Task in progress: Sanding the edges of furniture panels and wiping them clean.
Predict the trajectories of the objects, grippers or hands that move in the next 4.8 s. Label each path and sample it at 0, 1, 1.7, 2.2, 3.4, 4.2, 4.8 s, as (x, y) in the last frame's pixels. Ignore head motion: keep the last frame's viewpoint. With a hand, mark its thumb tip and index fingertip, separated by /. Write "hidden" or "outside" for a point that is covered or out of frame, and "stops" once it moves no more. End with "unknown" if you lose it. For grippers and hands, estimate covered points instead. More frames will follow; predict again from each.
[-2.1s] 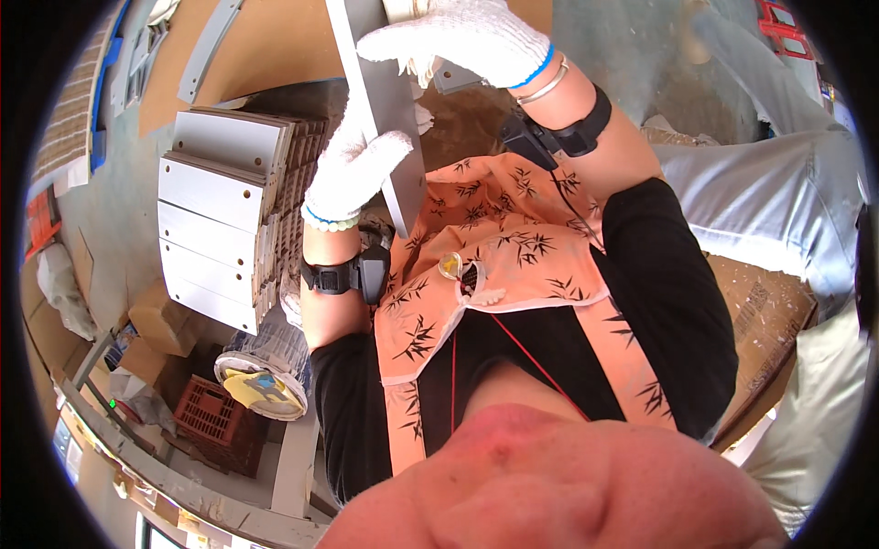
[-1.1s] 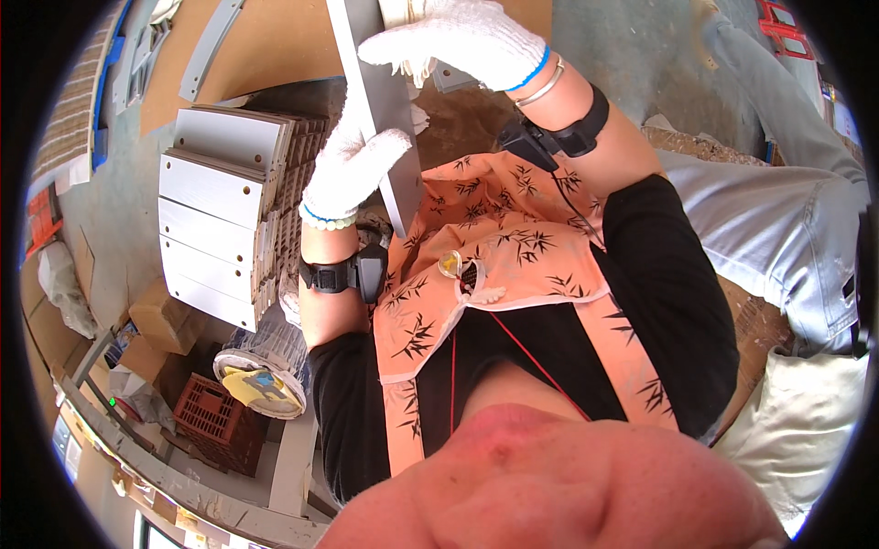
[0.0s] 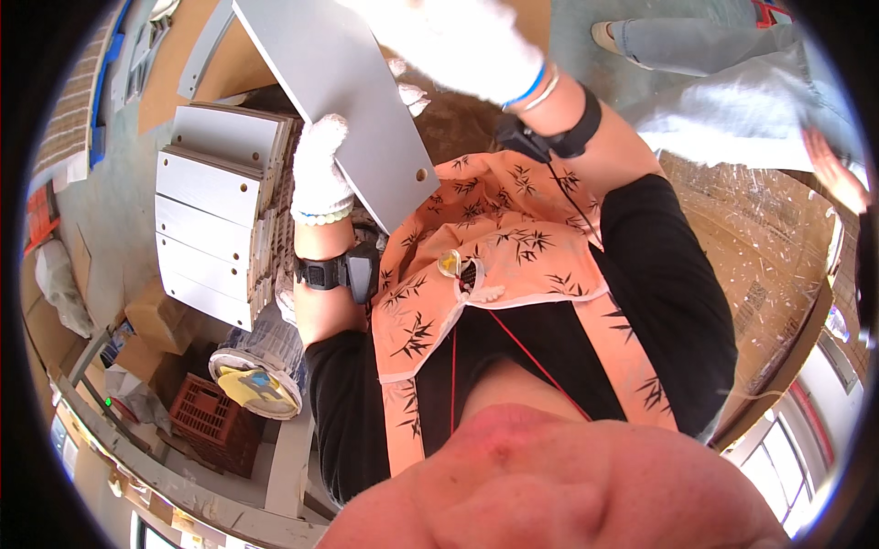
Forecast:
gray rectangular furniture panel: (346, 93) (356, 93) (347, 104) (249, 106) (253, 113) (419, 131) (422, 151)
folded off-white cloth: (385, 16) (417, 27) (403, 41) (310, 104) (366, 76) (405, 13) hidden
left hand: (340, 129)/(375, 70) (363, 135)/(396, 71) (355, 147)/(384, 88) (269, 112)/(275, 72) (235, 133)/(222, 108) (415, 153)/(423, 130) (419, 171)/(428, 152)
right hand: (371, 4)/outside outside (387, 62)/(381, 62) (321, 154)/(302, 135) (361, 131)/(352, 101) (404, 18)/outside (425, 70)/(396, 11)

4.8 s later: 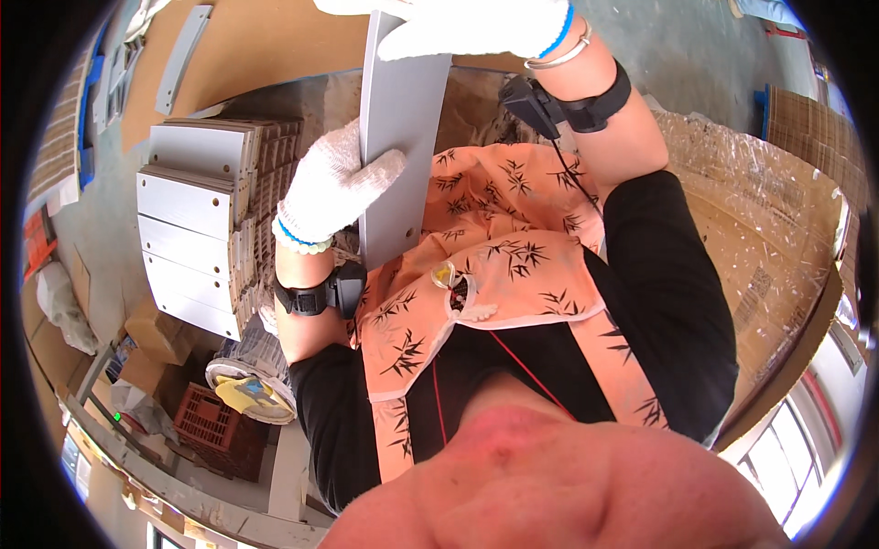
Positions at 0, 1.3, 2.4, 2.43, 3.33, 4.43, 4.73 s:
gray rectangular furniture panel: (401, 137) (382, 104) (376, 110) (375, 105) (196, 140) (240, 166) (230, 178)
folded off-white cloth: hidden hidden outside outside (312, 196) (329, 107) (327, 47)
left hand: (398, 160)/(409, 138) (374, 128)/(378, 101) (363, 131)/(395, 89) (363, 131)/(400, 86) (170, 157)/(195, 93) (154, 177)/(195, 85) (158, 200)/(167, 121)
right hand: (395, 44)/outside outside outside outside (355, 211)/(315, 218) (356, 144)/(306, 77) (325, 92)/(300, 67)

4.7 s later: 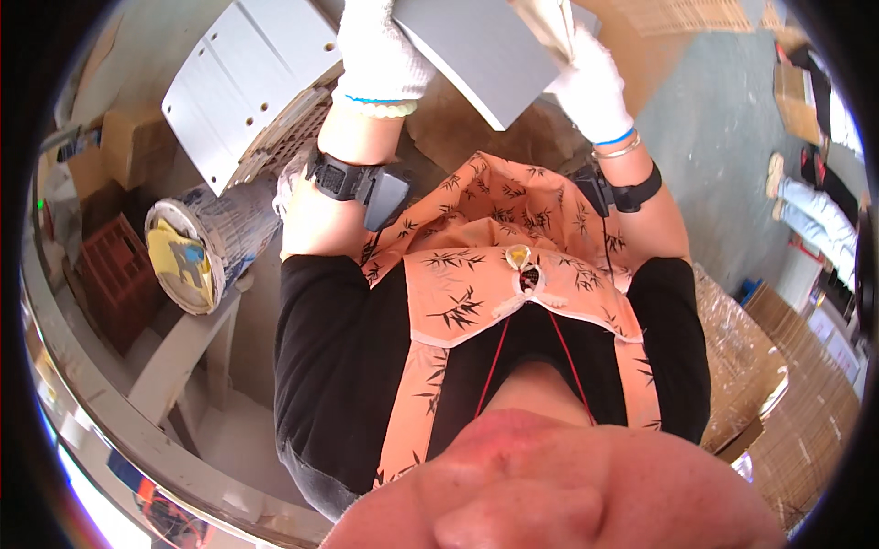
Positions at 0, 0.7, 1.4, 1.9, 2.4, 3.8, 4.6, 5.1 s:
gray rectangular furniture panel: (460, 27) outside (121, 35) (169, 100) (233, 37) outside outside outside
folded off-white cloth: (547, 25) (223, 132) hidden hidden hidden (262, 82) stops
blue sanding block: hidden (181, 268) (184, 230) (214, 227) outside (693, 50) (673, 37) (662, 39)
right hand: (530, 51)/(523, 18) (200, 114)/(196, 99) (195, 225)/(189, 209) (262, 83)/(264, 73) outside (706, 60)/(681, 22) (684, 48)/(670, 20) (665, 40)/(665, 18)

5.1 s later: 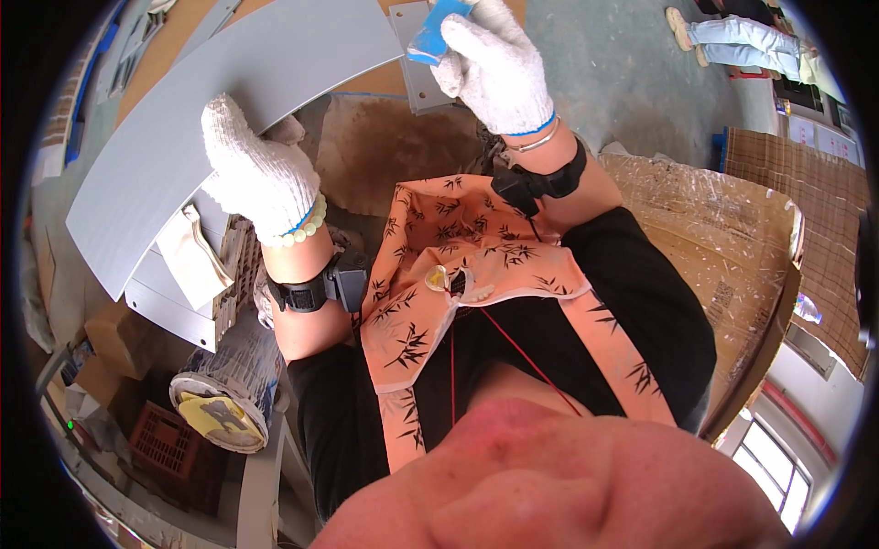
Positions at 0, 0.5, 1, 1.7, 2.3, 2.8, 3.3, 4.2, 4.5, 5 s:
gray rectangular furniture panel: (220, 99) (219, 100) (221, 100) (218, 103) (221, 105) (216, 116) (264, 97) (399, 143) stops
blue sanding block: (437, 32) (431, 36) (433, 35) (433, 37) (428, 40) (453, 41) (477, 29) (490, 27) stops
left hand: (261, 101)/(230, 95) (254, 99)/(230, 95) (238, 104)/(229, 97) (213, 116)/(226, 96) (222, 110)/(239, 85) (232, 105)/(240, 83) (334, 99)/(331, 92) (394, 198)/(409, 159) stops
right hand: (450, 22)/outside (440, 30)/outside (438, 35)/outside (433, 38)/outside (433, 38)/(422, 0) (465, 34)/(431, 14) (500, 16)/outside outside outside outside

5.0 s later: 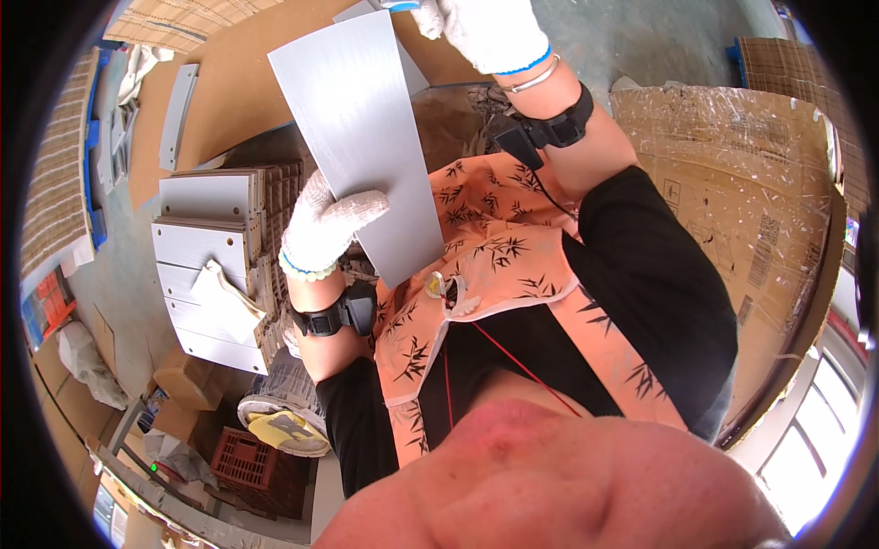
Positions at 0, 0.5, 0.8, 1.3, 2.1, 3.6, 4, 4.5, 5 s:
gray rectangular furniture panel: (364, 151) (362, 153) (362, 152) (360, 151) (360, 152) (362, 153) (356, 153) (323, 123) (339, 127)
blue sanding block: (401, 4) (397, 7) (399, 5) (396, 3) (382, 6) (377, 9) hidden hidden hidden
left hand: (374, 210)/(375, 166) (375, 210)/(376, 166) (373, 209)/(376, 168) (366, 207)/(367, 176) (367, 208)/(368, 177) (369, 203)/(374, 170) (364, 205)/(364, 189) (331, 145)/(327, 112) (284, 130)/(305, 83)
right hand: outside outside outside outside outside outside outside outside (378, 34)/(358, 24)

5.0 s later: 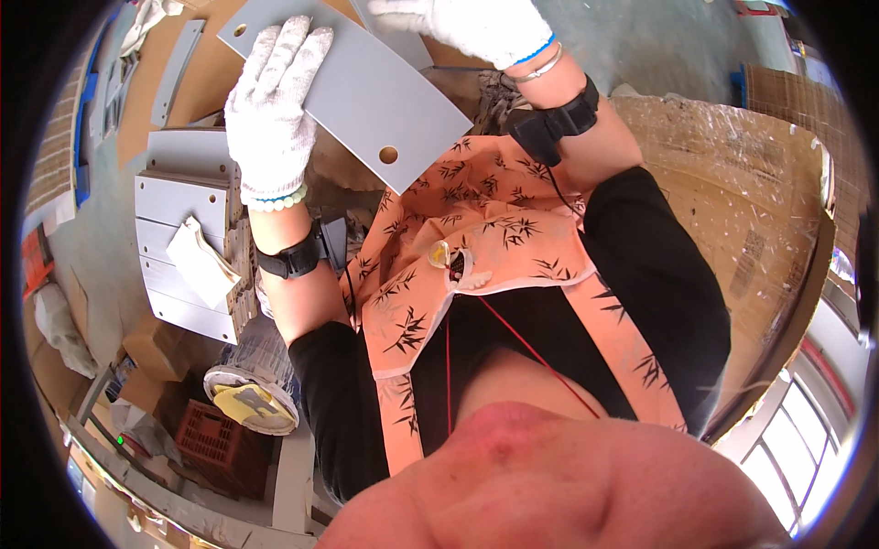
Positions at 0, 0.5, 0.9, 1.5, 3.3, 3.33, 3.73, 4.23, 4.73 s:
gray rectangular furniture panel: (350, 82) (347, 77) (354, 48) (330, 42) (206, 78) (207, 77) (213, 72) stops
blue sanding block: hidden (377, 64) (386, 51) (392, 22) (399, 30) stops
left hand: (292, 79)/(326, 32) (304, 70)/(314, 23) (298, 70)/(313, 63) (311, 61)/(314, 64) (216, 102)/(206, 89) (216, 102)/(206, 89) (223, 100)/(211, 89) (218, 95)/(220, 105) (219, 104)/(210, 93)
right hand: outside (390, 53)/(364, 56) (393, 54)/(371, 45) (418, 4)/(383, 4) (413, 3)/outside (411, 4)/outside (403, 12)/(389, 4) (397, 17)/(386, 10) (397, 17)/(387, 7)

